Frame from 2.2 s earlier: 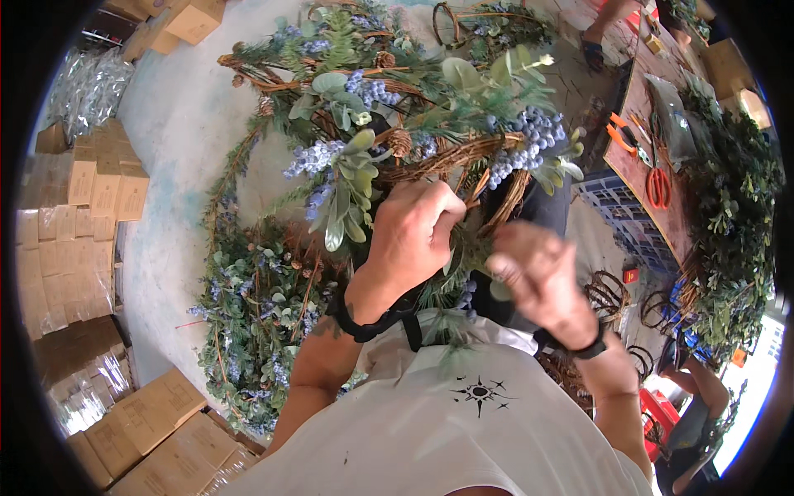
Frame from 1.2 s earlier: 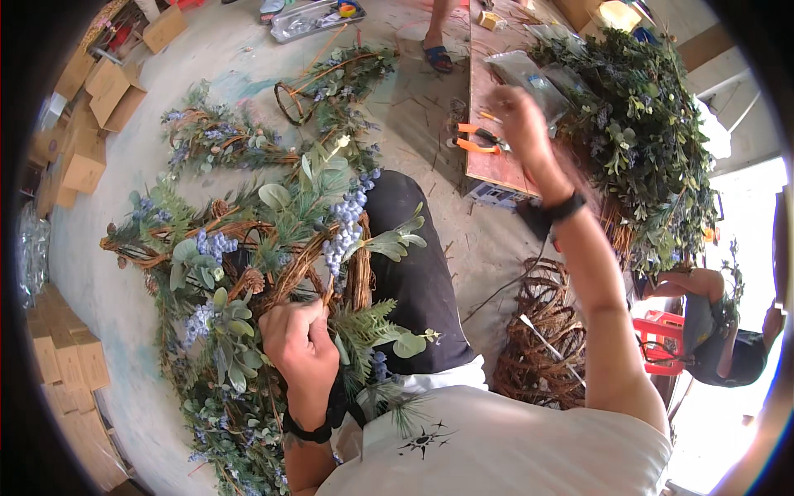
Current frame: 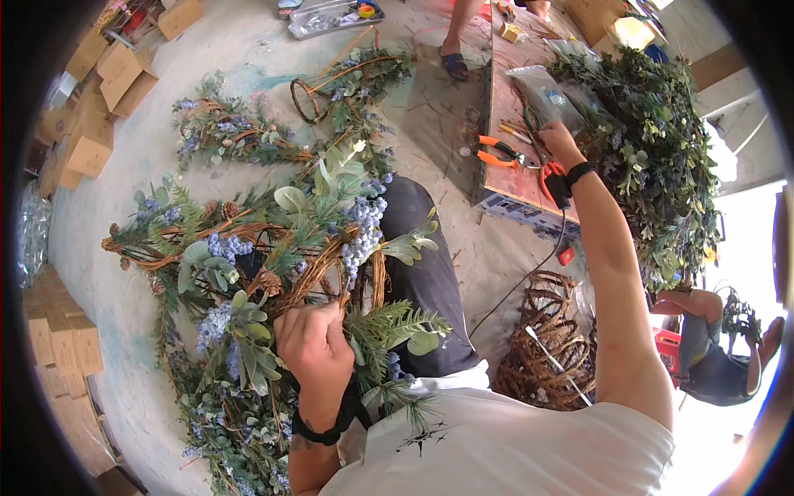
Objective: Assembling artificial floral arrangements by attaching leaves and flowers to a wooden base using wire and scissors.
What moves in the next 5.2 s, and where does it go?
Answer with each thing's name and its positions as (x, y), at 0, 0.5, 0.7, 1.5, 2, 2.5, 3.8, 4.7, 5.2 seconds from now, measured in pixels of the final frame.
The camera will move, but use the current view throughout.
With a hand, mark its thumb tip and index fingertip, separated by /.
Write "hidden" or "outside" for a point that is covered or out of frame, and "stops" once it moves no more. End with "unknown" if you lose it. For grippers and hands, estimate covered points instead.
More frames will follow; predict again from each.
twig cone decorated with greenery and blue berries: (275, 254) (274, 262) (270, 255) (263, 259) (264, 252) (263, 254) (266, 251) (246, 263) (263, 253)
thin green wire tie: hidden (522, 127) (502, 146) (355, 287) (358, 293) (355, 290) (352, 287) (357, 303) (359, 313)
left hand: (336, 311)/(335, 312) (337, 309)/(337, 309) (341, 303)/(341, 300) (340, 300)/(331, 276) (339, 302)/(332, 273) (344, 295)/(332, 284) (338, 300)/(338, 305) (357, 309)/(357, 313) (341, 296)/(330, 311)
right hand: (536, 134)/(539, 135) (529, 142)/(526, 137) (455, 268)/(448, 259) (392, 311)/(367, 295) (390, 304)/(367, 294) (388, 301)/(361, 294) (367, 290)/(356, 281) (359, 286)/(348, 286) (367, 303)/(364, 309)

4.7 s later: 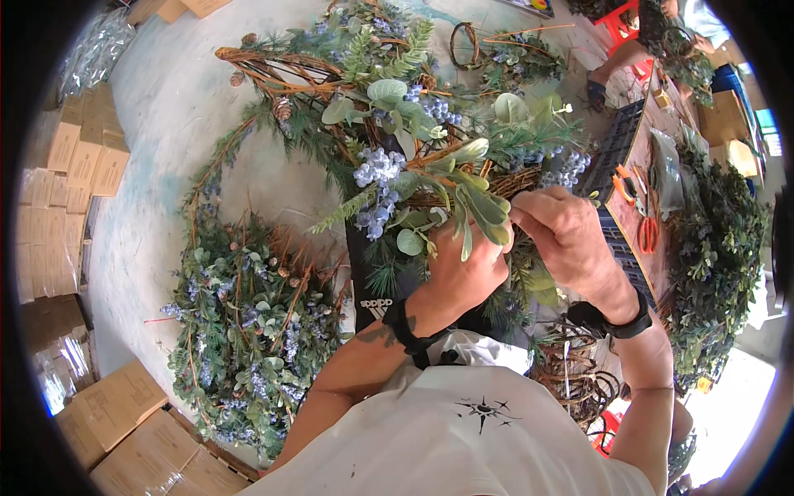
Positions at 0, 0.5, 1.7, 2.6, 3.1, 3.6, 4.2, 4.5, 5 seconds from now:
twig cone decorated with greenery and blue berries: (416, 136) (444, 137) (444, 155) (432, 160) (430, 157) (406, 156) (391, 153) stops
red-handled scissors: (648, 226) (648, 226) (645, 229) (578, 232) (577, 230) (577, 219) (476, 208) (488, 190) (470, 192)
left hand: (491, 238)/(501, 240) (490, 218)/(483, 224) (493, 212)/(492, 205) (484, 223)/(478, 219) (488, 225)/(482, 221) (497, 229)/(491, 227) (518, 255)/(512, 260) (511, 259)/(506, 270) (510, 259)/(501, 275)
right hand: (524, 217)/(515, 211) (525, 235)/(511, 240) (646, 229)/(647, 219) (576, 257)/(583, 215) (580, 243)/(587, 219) (597, 210)/(603, 207) (520, 231)/(520, 185) (529, 204)/(534, 175) (506, 201)/(505, 173)

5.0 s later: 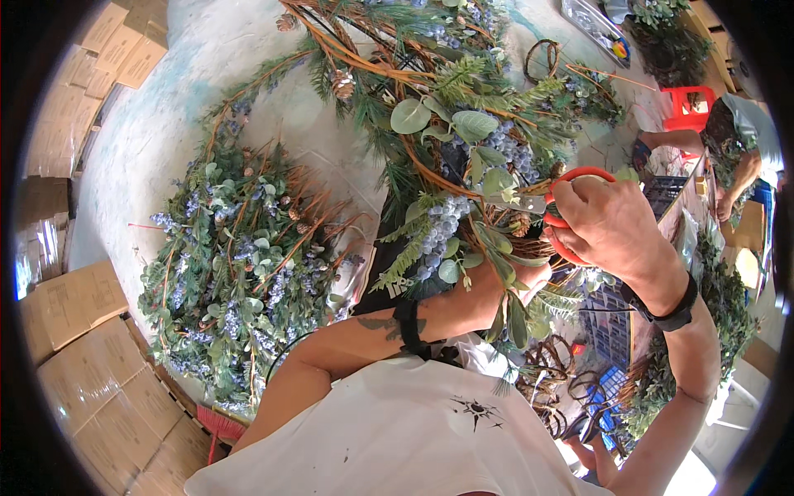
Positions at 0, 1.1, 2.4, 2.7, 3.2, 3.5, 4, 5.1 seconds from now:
twig cone decorated with greenery and blue berries: (457, 136) (442, 134) (459, 136) (455, 169) (485, 179) (572, 121) (523, 150) (526, 127)
red-handled scissors: (550, 208) (487, 103) (590, 143) (539, 252) (596, 309) (691, 281) (612, 242) (647, 261)
left hand: (533, 277)/(521, 290) (532, 259)/(521, 276) (534, 309)/(540, 290) (542, 115)/(513, 84) (476, 124)/(473, 87) (500, 65)/(552, 6) (429, 211)/(489, 173) (548, 264)/(592, 250)
right hand: (556, 225)/(568, 199) (505, 112)/(517, 87) (575, 142)/(584, 136) (527, 262)/(553, 253) (582, 304)/(607, 291) (698, 266)/(691, 260) (596, 234)/(609, 232) (644, 279)/(664, 267)

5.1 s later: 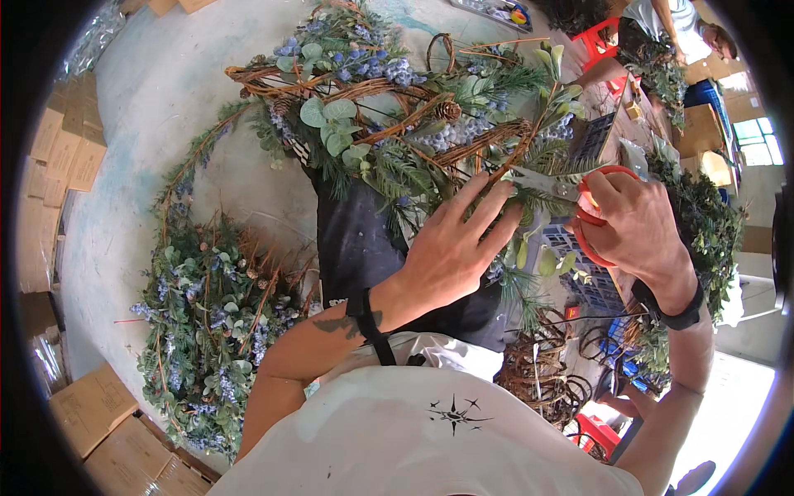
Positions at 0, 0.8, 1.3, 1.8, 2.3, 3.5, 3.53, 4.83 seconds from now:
twig cone decorated with greenery and blue berries: (409, 124) (405, 127) (402, 124) (375, 130) (377, 136) (371, 138) (369, 137) (377, 141)
red-handled scissors: (579, 198) (568, 197) (568, 194) (462, 120) (447, 122) (436, 112) (438, 112) (319, 87)
left hand: (480, 241)/(515, 211) (488, 238)/(516, 209) (487, 239)/(515, 209) (495, 257)/(516, 223) (495, 262)/(513, 230) (496, 265)/(508, 233) (497, 265)/(508, 233) (502, 263)/(512, 232)
right hand: (584, 217)/(599, 196) (579, 214)/(591, 193) (580, 212)/(588, 192) (498, 147)/(514, 116) (504, 133)/(495, 110) (480, 117)/(471, 101) (481, 117)/(471, 101) (366, 107)/(378, 72)

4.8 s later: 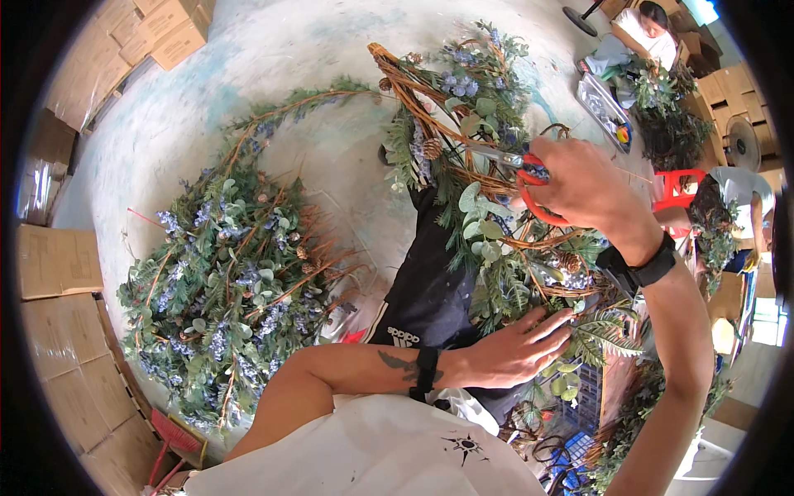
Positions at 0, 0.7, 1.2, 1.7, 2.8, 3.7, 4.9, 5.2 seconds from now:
twig cone decorated with greenery and blue berries: (496, 211) (493, 209) (502, 215) (566, 255) (609, 267) (684, 197) hidden hidden
red-handled scissors: (524, 166) (521, 163) (525, 190) (644, 368) hidden (606, 403) stops
left hand: (543, 361)/(562, 341) (545, 361)/(560, 342) (541, 368)/(561, 350) (548, 347)/(586, 305) (510, 274)/(539, 211) (448, 280)/(461, 241) (549, 354)/(576, 343) (545, 396)/(573, 389)
right hand: (524, 191)/(547, 167) (525, 181)/(542, 165) (524, 190)/(534, 174) (630, 365)/(633, 370) (662, 287)/(669, 282) (709, 217)/(710, 226) (495, 453)/(506, 463) (508, 446)/(514, 463)

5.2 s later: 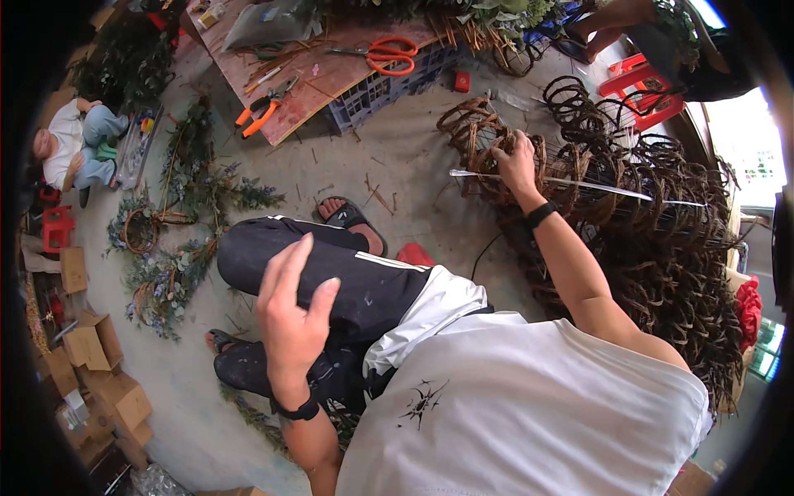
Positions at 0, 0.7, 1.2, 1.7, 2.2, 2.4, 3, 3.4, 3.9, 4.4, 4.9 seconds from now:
red-handled scissors: (380, 55) (380, 55) (364, 62) (494, 139) (490, 226) (490, 228) (488, 227) (490, 219) (493, 221) (494, 186) (370, 53)
white binding strap: (552, 181) (527, 185) (502, 178) (545, 179) (545, 177) (544, 176) (545, 176) (544, 169) (546, 169) (554, 178) (525, 188)
left hand: (327, 280)/(307, 237) (470, 189)/(469, 191) (453, 190)/(448, 170) (457, 175)/(455, 173) (457, 167)/(455, 170) (457, 166)/(455, 169) (457, 166)/(456, 170) (458, 164)/(457, 167) (463, 164)/(461, 167) (479, 188)/(465, 176) (479, 194)/(471, 196)
right hand: (494, 148)/(520, 129) (483, 134)/(489, 115) (364, 65)/(359, 56) (485, 138)/(492, 147) (480, 223)/(491, 234) (480, 225)/(489, 235) (478, 228)/(491, 237) (475, 220)/(493, 223) (479, 220)/(492, 221) (480, 177)/(490, 187) (372, 59)/(380, 46)

